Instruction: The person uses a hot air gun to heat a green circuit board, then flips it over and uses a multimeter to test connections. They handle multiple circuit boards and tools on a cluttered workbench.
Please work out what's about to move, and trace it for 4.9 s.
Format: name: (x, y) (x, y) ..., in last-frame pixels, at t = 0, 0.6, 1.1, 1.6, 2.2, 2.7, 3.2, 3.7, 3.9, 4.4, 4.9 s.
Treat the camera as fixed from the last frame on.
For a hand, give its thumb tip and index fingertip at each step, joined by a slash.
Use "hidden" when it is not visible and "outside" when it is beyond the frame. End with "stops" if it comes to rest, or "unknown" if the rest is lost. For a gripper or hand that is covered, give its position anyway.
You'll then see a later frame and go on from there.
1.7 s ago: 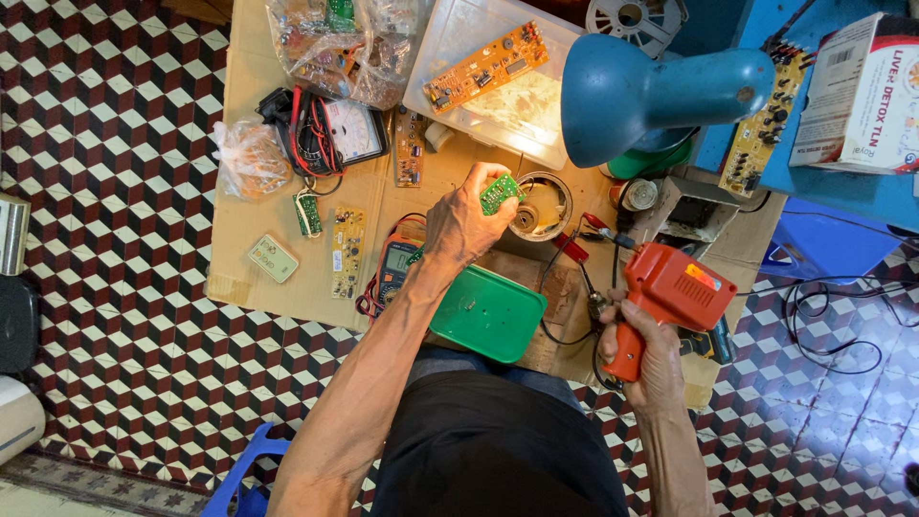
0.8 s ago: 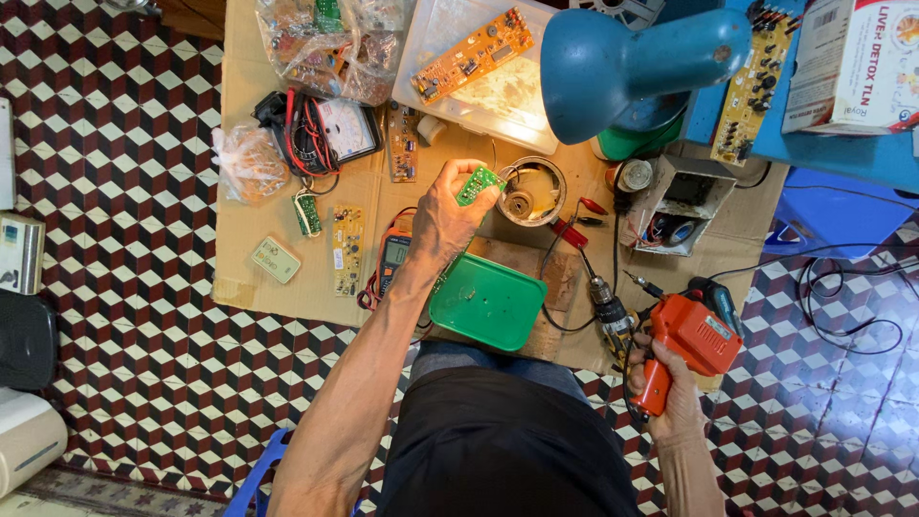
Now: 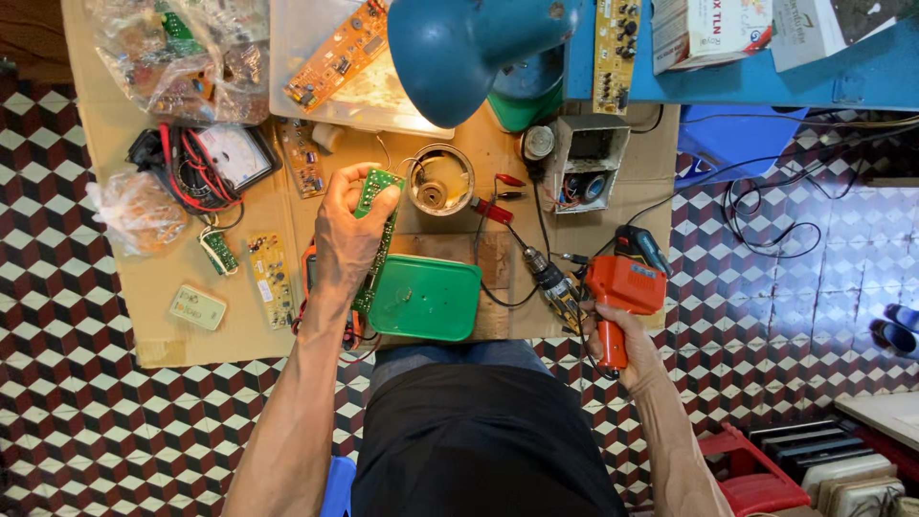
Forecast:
long green and orange circuit board: (376, 237) (395, 251) (408, 239) (409, 202) (418, 189) (422, 179) (408, 193) (411, 180) (410, 181) (414, 194) (418, 192)
red soldering gun: (622, 294) (567, 258) stops
left hand: (392, 191)/(375, 169) (372, 203)/(378, 186) (375, 194)/(389, 178) (378, 176)/(384, 155) (380, 140)/(392, 141) (379, 127)/(397, 127) (369, 142)/(389, 134) (381, 144)/(389, 149) (380, 147)/(390, 150) (376, 145)/(392, 138) (393, 147)/(408, 139)
right hand: (603, 305)/(586, 305) (554, 272)/(546, 280) (569, 266)/(590, 275) (391, 245)/(429, 183) (416, 221)/(435, 182) (415, 205)/(427, 169) (417, 210)/(426, 171) (420, 208)/(425, 166) (420, 206)/(423, 166) (428, 198)/(424, 170) (433, 202)/(431, 178)

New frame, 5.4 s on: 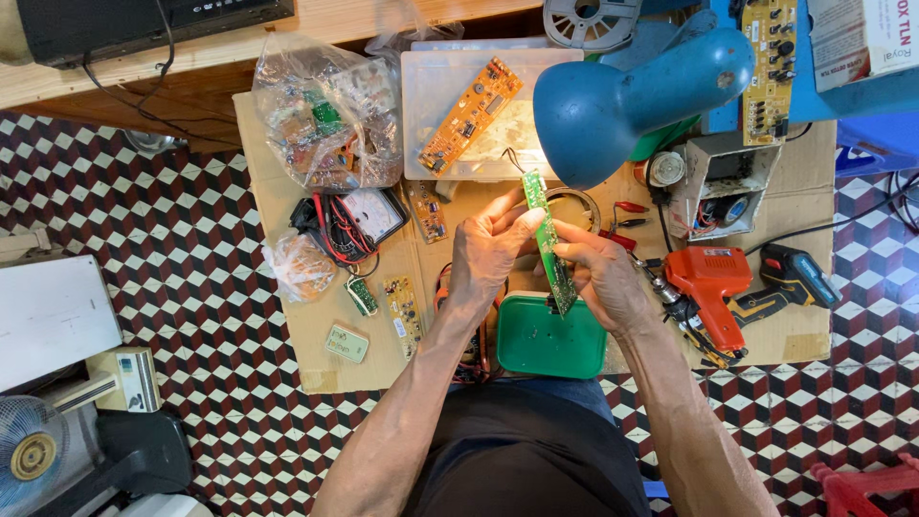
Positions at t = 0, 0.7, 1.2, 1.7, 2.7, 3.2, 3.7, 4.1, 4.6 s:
long green and orange circuit board: (547, 243) (556, 238) (543, 238) (542, 234) (528, 229) (545, 248) (562, 263) (565, 269) (571, 276)
left hand: (536, 211)/(531, 182) (518, 193)/(522, 189) (508, 198)/(513, 196) (504, 201)/(514, 191) (524, 218)/(521, 206) (517, 232)/(516, 201) (502, 252)/(515, 241) (516, 244)/(514, 240) (519, 249)/(521, 250)
right hand: (561, 247)/(538, 222) (574, 236)/(561, 212) (565, 238)/(554, 218) (558, 244)/(549, 209) (536, 228)/(542, 209) (553, 264)/(561, 237) (580, 287)/(584, 262) (586, 297)/(588, 272) (588, 303)/(592, 281)

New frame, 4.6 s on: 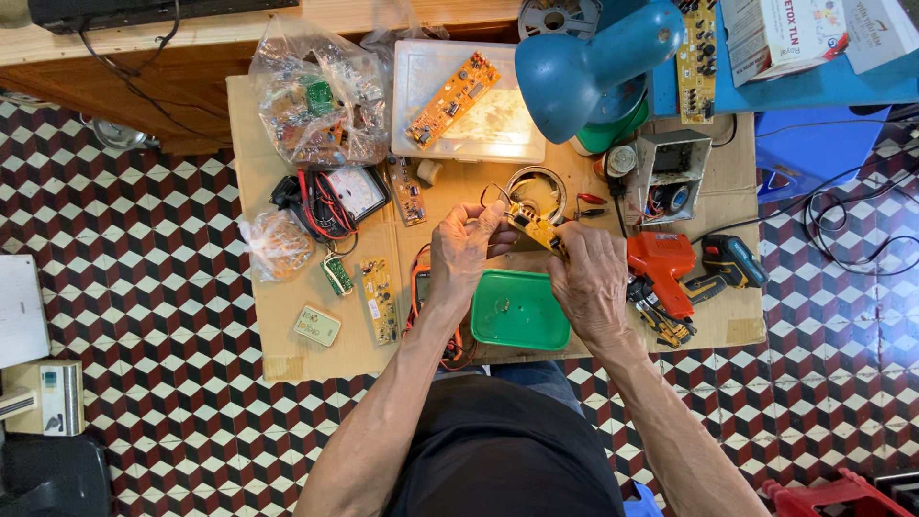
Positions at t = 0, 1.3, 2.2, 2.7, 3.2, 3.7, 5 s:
long green and orange circuit board: (543, 231) (523, 271) (436, 335) (442, 322) (479, 310) (512, 295) (522, 305)
left hand: (497, 204)/(498, 211) (466, 299)/(472, 287) (407, 384)/(406, 369) (414, 362)/(414, 351) (442, 331)/(444, 321) (477, 299)/(468, 280) (486, 305)/(477, 289)
right hand: (558, 259)/(562, 232) (594, 341)/(625, 306) (504, 305)/(503, 298) (514, 294)/(518, 290) (526, 194)/(527, 188) (603, 241)/(597, 241) (566, 304)/(559, 298)

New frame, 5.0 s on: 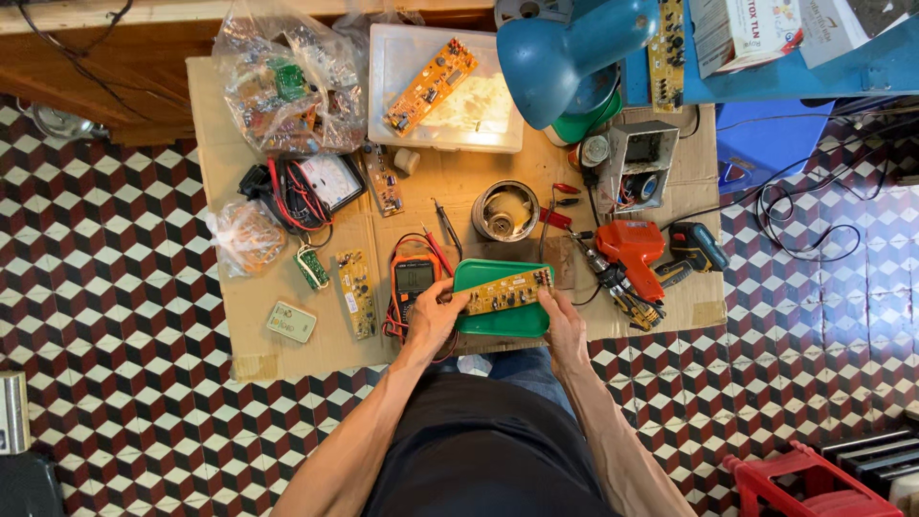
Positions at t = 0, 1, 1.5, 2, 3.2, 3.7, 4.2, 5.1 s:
long green and orange circuit board: (503, 293) (525, 205) (514, 201) stops
green plastic lid: (503, 299) (528, 212) (518, 203) stops
cable with red and black alligator clips: (566, 195) hidden hidden hidden (544, 254) (491, 270) (457, 284) (576, 265)
left hand: (466, 295)/(456, 279) (482, 233)/(473, 226) (435, 266)/(423, 253) (429, 323)/(436, 317) (591, 300)/(601, 301) (574, 305)/(591, 300) (621, 338)/(632, 313) (583, 333)/(585, 324)
right hand: (544, 292)/(537, 287) (575, 206)/(579, 195) (637, 226)/(627, 221) (523, 319)/(531, 290) (672, 262)/(642, 267) (639, 264)/(636, 271) (642, 282)/(641, 280) (588, 284)/(572, 273)

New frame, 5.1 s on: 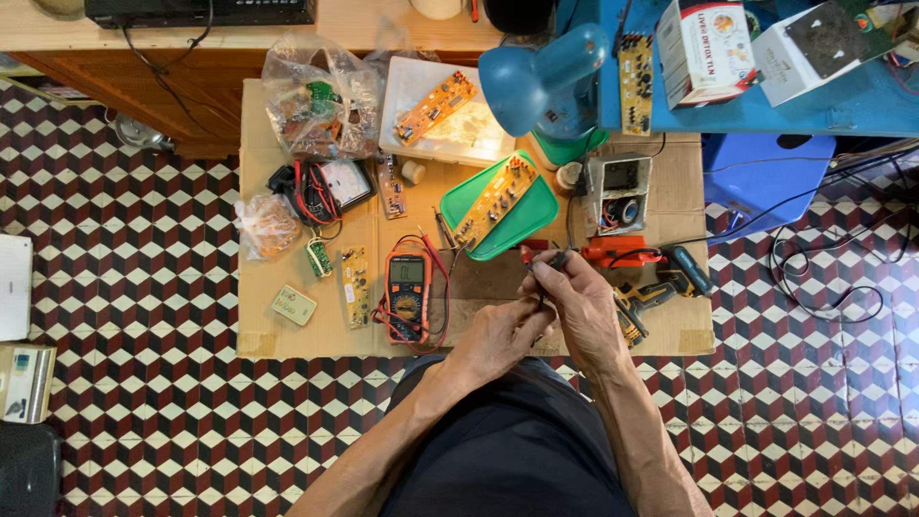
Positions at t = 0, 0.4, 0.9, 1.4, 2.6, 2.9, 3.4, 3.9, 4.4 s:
cable with red and black alligator clips: (547, 263) (464, 305) (444, 306) (456, 298) (462, 299) (466, 300) (502, 291) (487, 294) (471, 290)
left hand: (543, 319)/(550, 314) (451, 293)/(465, 288) (437, 278)/(446, 273) (460, 269)/(468, 275) (467, 276)/(467, 270) (466, 276)/(471, 273) (466, 272)/(465, 264) (455, 272)/(462, 271) (451, 272)/(456, 273)
right hand: (544, 266)/(534, 260) (468, 320)/(462, 312) (458, 295)/(463, 282) (470, 291)/(478, 294) (472, 292)/(479, 297) (476, 290)/(476, 295) (506, 287)/(506, 292) (474, 298)/(477, 293) (477, 299)/(473, 288)

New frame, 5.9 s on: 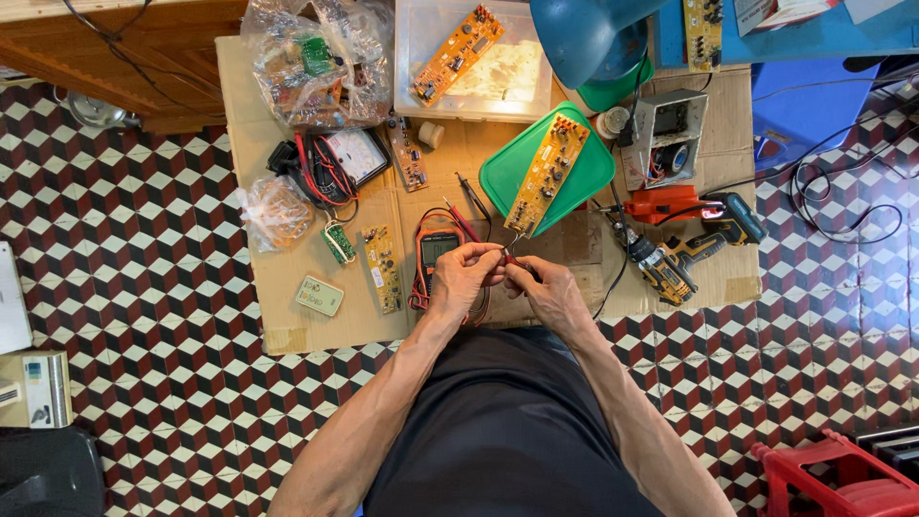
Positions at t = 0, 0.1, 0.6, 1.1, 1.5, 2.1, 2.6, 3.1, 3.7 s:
left hand: (494, 252)/(501, 249) (495, 253)/(500, 249) (498, 256)/(500, 247) (487, 250)/(486, 234) (508, 245)/(507, 241) (489, 234)/(502, 233) (501, 249)/(506, 246) (489, 238)/(478, 215) (637, 218)/(624, 250)
right hand: (510, 267)/(504, 269) (511, 269)/(504, 271) (511, 268)/(505, 273) (514, 263)/(503, 267) (510, 262)/(503, 273) (518, 259)/(506, 269) (514, 261)/(502, 269) (574, 286)/(575, 276) (611, 122)/(612, 114)

